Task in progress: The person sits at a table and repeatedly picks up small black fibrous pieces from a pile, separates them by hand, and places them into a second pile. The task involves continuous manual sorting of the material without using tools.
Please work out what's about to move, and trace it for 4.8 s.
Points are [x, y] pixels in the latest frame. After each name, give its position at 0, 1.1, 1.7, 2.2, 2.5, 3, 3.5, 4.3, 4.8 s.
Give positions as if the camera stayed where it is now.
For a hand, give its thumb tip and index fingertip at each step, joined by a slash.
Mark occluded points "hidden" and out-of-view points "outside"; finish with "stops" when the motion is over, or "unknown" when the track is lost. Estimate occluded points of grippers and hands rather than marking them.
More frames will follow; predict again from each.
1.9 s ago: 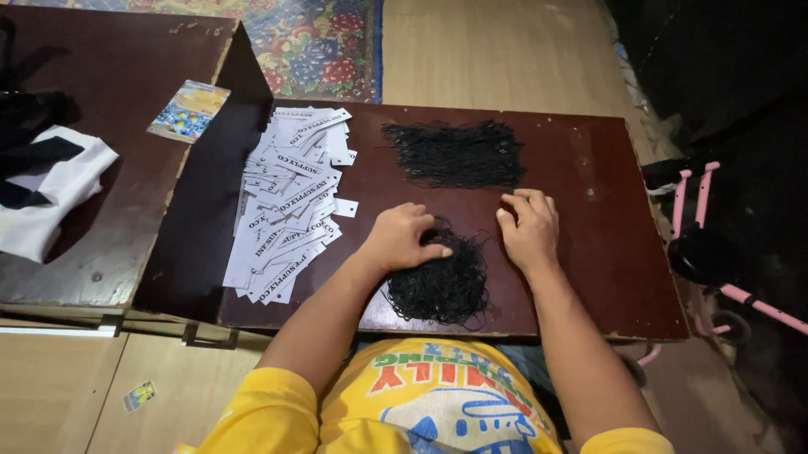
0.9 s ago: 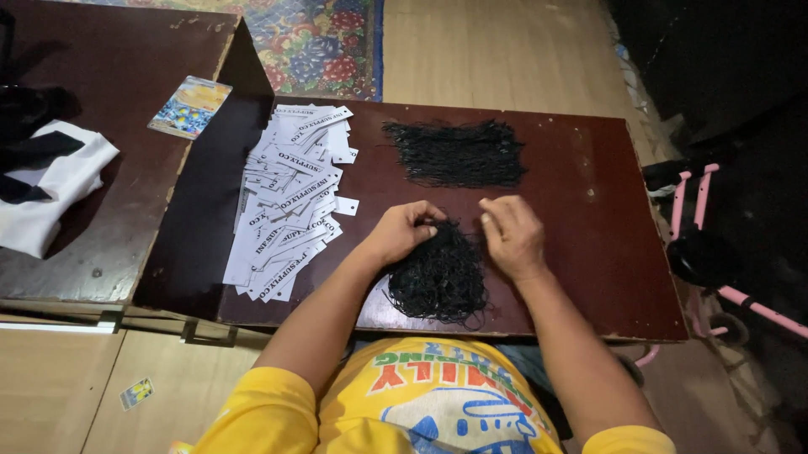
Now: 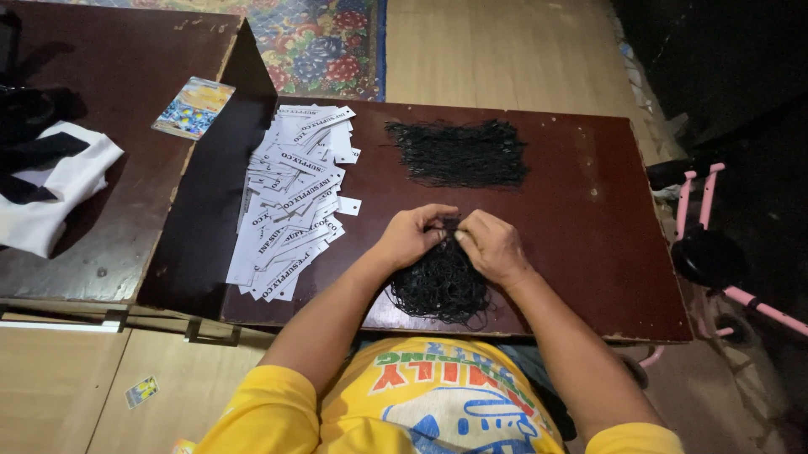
left hand: [445, 235]/[458, 212] [440, 239]/[436, 235] [434, 233]/[438, 231] [458, 255]/[460, 224] [447, 251]/[443, 239] [433, 237]/[441, 228] [432, 235]/[441, 224] [457, 238]/[443, 230] [460, 227]/[454, 199]
right hand: [457, 232]/[459, 231] [469, 227]/[464, 222] [476, 225]/[472, 213] [485, 227]/[485, 222] [485, 231]/[480, 224] [476, 246]/[468, 240] [474, 238]/[468, 234] [490, 223]/[481, 215] [476, 224]/[479, 221]

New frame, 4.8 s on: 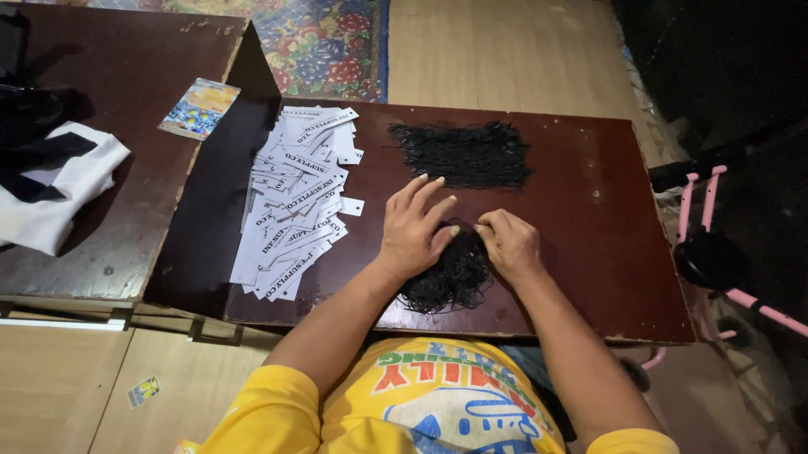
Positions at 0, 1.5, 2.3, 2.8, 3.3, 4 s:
thin black string: [470, 228] [466, 191] [460, 191] [457, 195] [463, 194] [463, 189]
left hand: [461, 227]/[455, 200] [425, 192]/[432, 200] [408, 197]/[404, 190] [404, 206]/[403, 201] [417, 209]/[407, 191] [425, 210]/[408, 185]
right hand: [477, 225]/[480, 221] [520, 204]/[521, 198] [518, 205]/[516, 196] [510, 213]/[508, 205] [513, 214]/[515, 201] [501, 212]/[516, 194]

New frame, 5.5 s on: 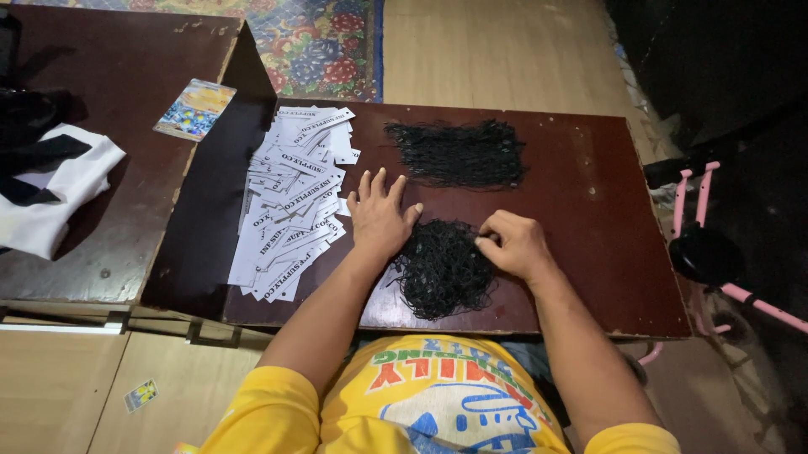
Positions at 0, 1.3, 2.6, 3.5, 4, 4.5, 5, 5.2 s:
thin black string: [475, 237] [475, 226] [455, 198] [455, 199] [459, 194] stops
left hand: [420, 208]/[402, 180] [464, 240]/[466, 237] [407, 204]/[397, 201] [403, 216]/[400, 211] [408, 212]/[402, 190] [412, 211]/[400, 188] [419, 212]/[401, 186] [420, 212]/[401, 186]
right hand: [481, 237]/[483, 235] [491, 210]/[484, 205] [509, 207]/[507, 198] [510, 215]/[506, 207] [507, 212]/[512, 202] stops

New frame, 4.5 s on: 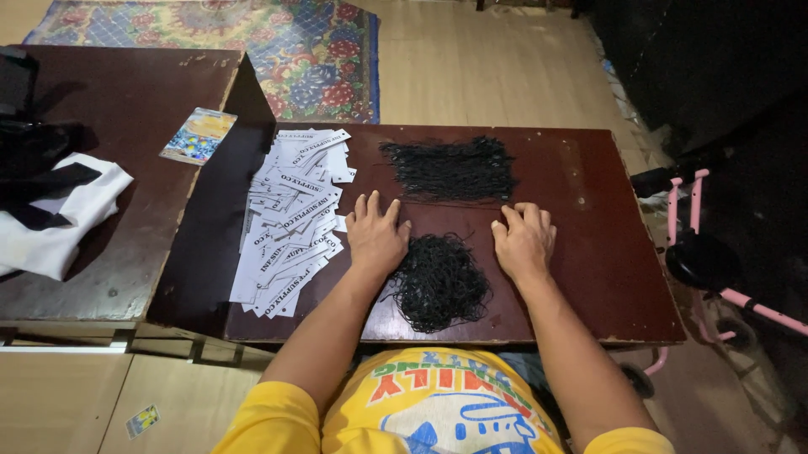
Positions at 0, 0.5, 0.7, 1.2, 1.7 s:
right hand: [496, 225]/[505, 211] [495, 225]/[506, 208] [495, 226]/[506, 208] [496, 225]/[504, 206] [487, 260]/[480, 253]

